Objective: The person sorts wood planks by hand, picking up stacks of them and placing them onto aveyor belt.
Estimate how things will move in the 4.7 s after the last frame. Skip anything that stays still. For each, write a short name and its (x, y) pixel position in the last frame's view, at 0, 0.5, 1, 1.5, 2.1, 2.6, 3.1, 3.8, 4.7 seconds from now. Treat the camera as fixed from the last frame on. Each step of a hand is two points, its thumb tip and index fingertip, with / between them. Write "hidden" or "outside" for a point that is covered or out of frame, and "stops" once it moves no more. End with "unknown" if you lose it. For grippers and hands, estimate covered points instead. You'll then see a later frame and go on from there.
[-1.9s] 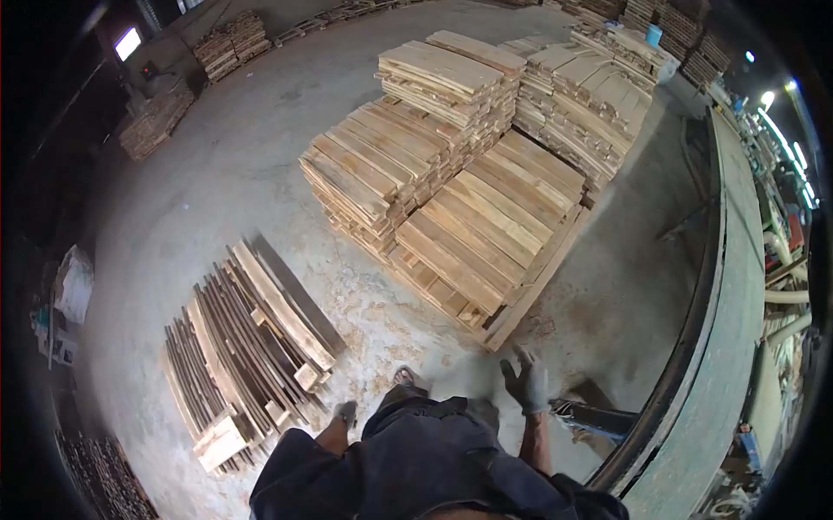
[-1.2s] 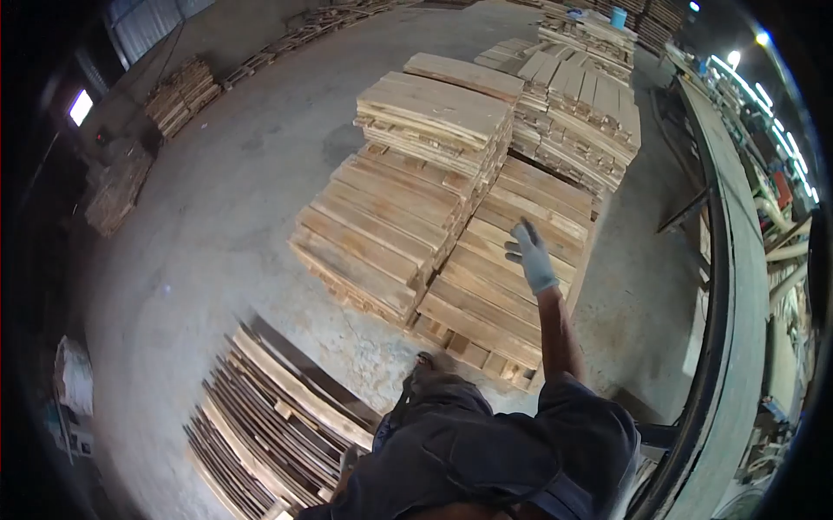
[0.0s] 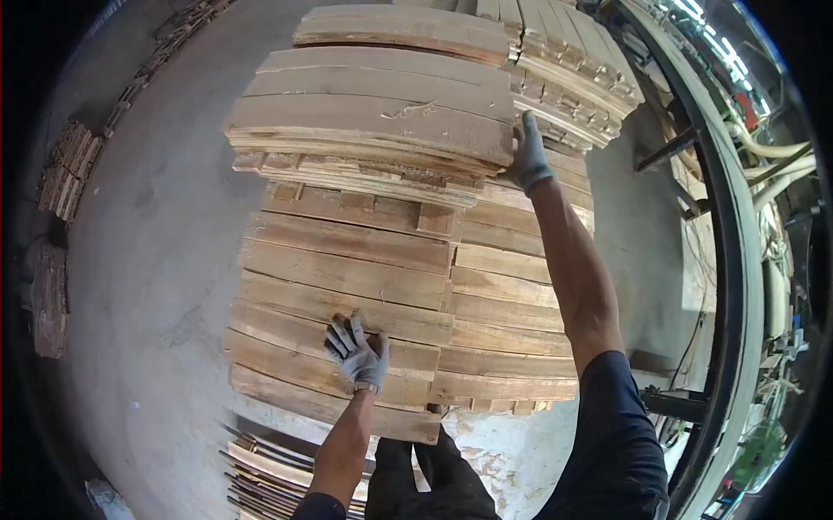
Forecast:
bundle of pale wood planks: (371, 122) (364, 118) (343, 185) (322, 230) (394, 373) (590, 470) outside outside outside
left hand: (381, 335)/(349, 314) (382, 335)/(349, 312) (296, 205)/(319, 185) (281, 259)/(300, 239) (360, 424)/(365, 409) (564, 513)/(568, 507) outside outside outside
right hand: (525, 111)/(500, 122) (503, 108)/(484, 106) (473, 226)/(458, 210) (369, 232)/(370, 202) (455, 477)/(459, 412) outside/(614, 500) outside outside outside

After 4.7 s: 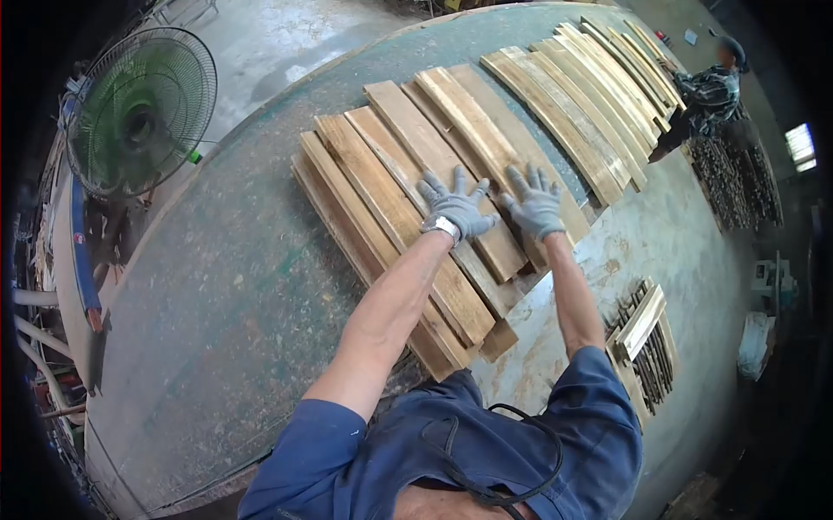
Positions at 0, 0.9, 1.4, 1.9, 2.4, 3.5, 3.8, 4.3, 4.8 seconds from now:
bundle of pale wood planks: (436, 195) (385, 250) (342, 304) (262, 389) (254, 422) (356, 304) (382, 288) (342, 337) (376, 244)
left hand: (496, 218)/(482, 181) (323, 289)/(324, 258) (361, 316)/(359, 287) (280, 338)/(242, 312) (292, 334)/(244, 310) (317, 330)/(285, 308) (330, 326)/(311, 301) (328, 325)/(313, 301) (351, 310)/(345, 289)
right hand: (504, 196)/(512, 168) (457, 229)/(475, 196) (447, 283)/(447, 250) (369, 350)/(364, 323) (337, 370)/(344, 330) (523, 300)/(523, 290) (513, 291)/(522, 295) (447, 362)/(431, 341) (409, 372)/(400, 356)

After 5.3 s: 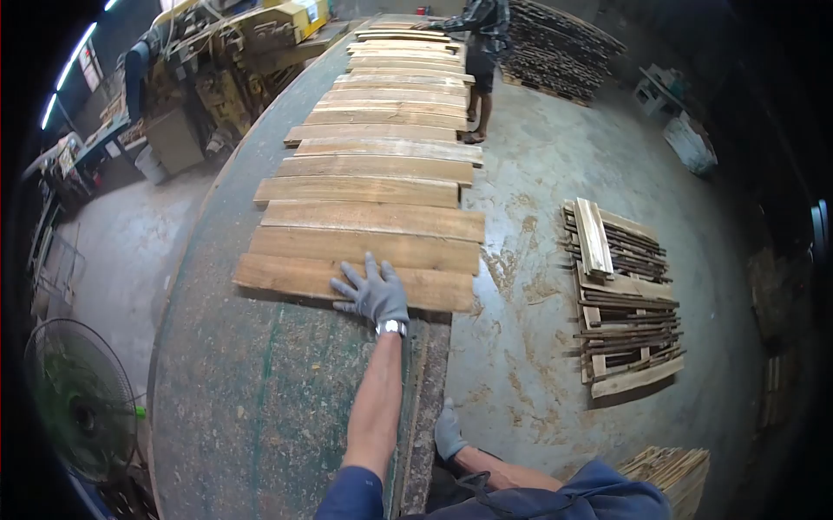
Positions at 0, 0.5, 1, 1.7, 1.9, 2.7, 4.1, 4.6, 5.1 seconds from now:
bundle of pale wood planks: (371, 214) (396, 150) stops
bundle of brown wood planks: hidden (687, 464) (687, 464) (687, 464) (687, 464) (688, 465) (690, 458) (698, 433) (671, 361)
left hand: (385, 263)/(367, 255) (381, 222)/(360, 213) (587, 478)/(587, 466) (596, 408)/(593, 408) (671, 411)/(667, 412) (697, 453)/(690, 450) (702, 450)/(692, 449) (722, 420)/(710, 413) (687, 357)/(665, 352)
right hand: (445, 399)/(432, 401) outside outside outside (657, 518)/(647, 512) (671, 502)/(664, 500) (693, 468)/(689, 469) (697, 449)/(692, 446) (693, 357)/(688, 357)

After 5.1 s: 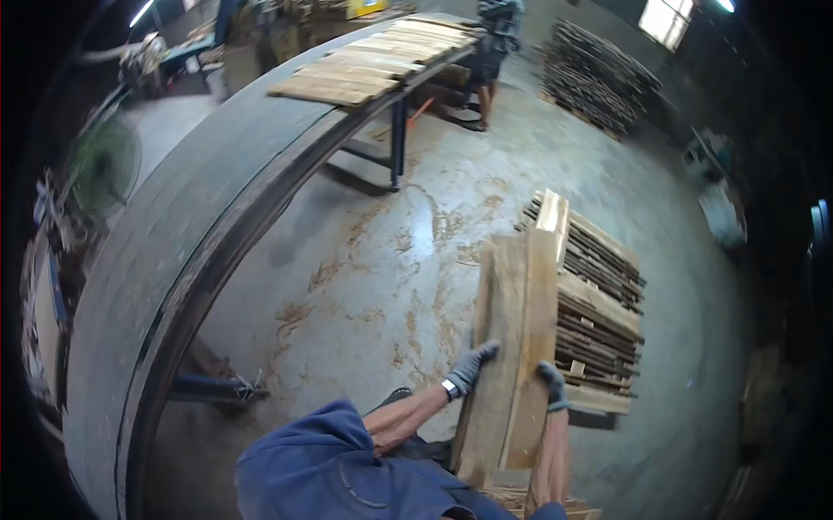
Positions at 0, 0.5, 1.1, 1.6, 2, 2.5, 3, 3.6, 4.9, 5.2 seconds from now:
bundle of brown wood planks: (510, 357) (273, 194) (206, 136) (192, 144) (169, 153) (186, 160) (160, 192) (174, 181) (119, 208) (90, 281)
narrow bark-edged plank: hidden hidden hidden hidden (233, 137) (233, 137) (233, 137) (230, 130) (214, 161) (214, 161)
left hand: (496, 344)/(480, 328) (263, 198)/(262, 203) (206, 153)/(182, 168) (198, 154)/(192, 149) (163, 193)/(155, 188) (165, 234)/(152, 230) (155, 261)/(150, 257) (177, 212)/(166, 203) (135, 232)/(143, 228) (104, 297)/(114, 294)
right hand: (542, 367)/(534, 363) (314, 178)/(309, 183) (229, 133)/(241, 116) (228, 144)/(228, 123) (189, 169)/(193, 146) (188, 198)/(193, 184) (149, 250)/(153, 242) (232, 137)/(254, 119) (152, 218)/(161, 208) (121, 283)/(130, 274)

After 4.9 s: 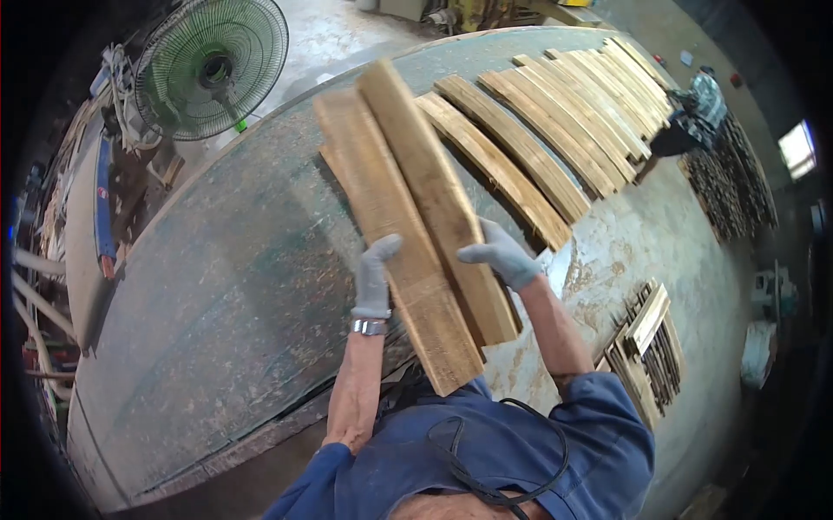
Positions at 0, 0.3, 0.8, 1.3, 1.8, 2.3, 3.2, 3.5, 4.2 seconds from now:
bundle of brown wood planks: (416, 221) (285, 320) (289, 303) (282, 310) (275, 327) (344, 272) (449, 172) (424, 195) (424, 195)
narrow bark-edged plank: (497, 166) (497, 166) (497, 166) (497, 166) (497, 166) (497, 166) (544, 135) (410, 194) hidden
left hand: (395, 242)/(393, 229) (272, 307)/(278, 289) (291, 297)/(253, 274) (309, 298)/(269, 273) (221, 354)/(189, 345) (255, 316)/(237, 308) (376, 238)/(355, 220) (341, 238)/(320, 225) (316, 511)/(311, 519)
right hand: (461, 256)/(453, 225) (332, 307)/(334, 279) (336, 292)/(345, 244) (339, 288)/(345, 242) (378, 290)/(391, 260) (514, 203)/(538, 179) (556, 195)/(567, 178) (437, 271)/(443, 241) (335, 294)/(331, 269)

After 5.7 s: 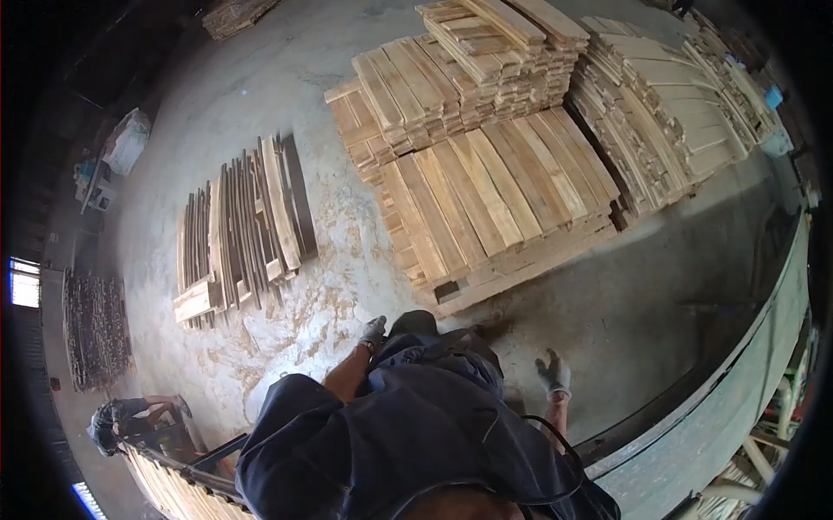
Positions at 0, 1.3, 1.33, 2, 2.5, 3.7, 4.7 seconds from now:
bundle of tan wood planks: (388, 86) (380, 83) (378, 83) (363, 117) (386, 210) outside outside
left hand: (380, 314)/(385, 320) (371, 89)/(363, 98) (369, 89)/(362, 97) (352, 153)/(360, 158) (384, 259)/(389, 264) outside outside
right hand: (536, 362)/(548, 350) (401, 128)/(416, 119) (399, 126)/(415, 119) (346, 148)/(375, 139) (336, 279)/(380, 268) outside outside

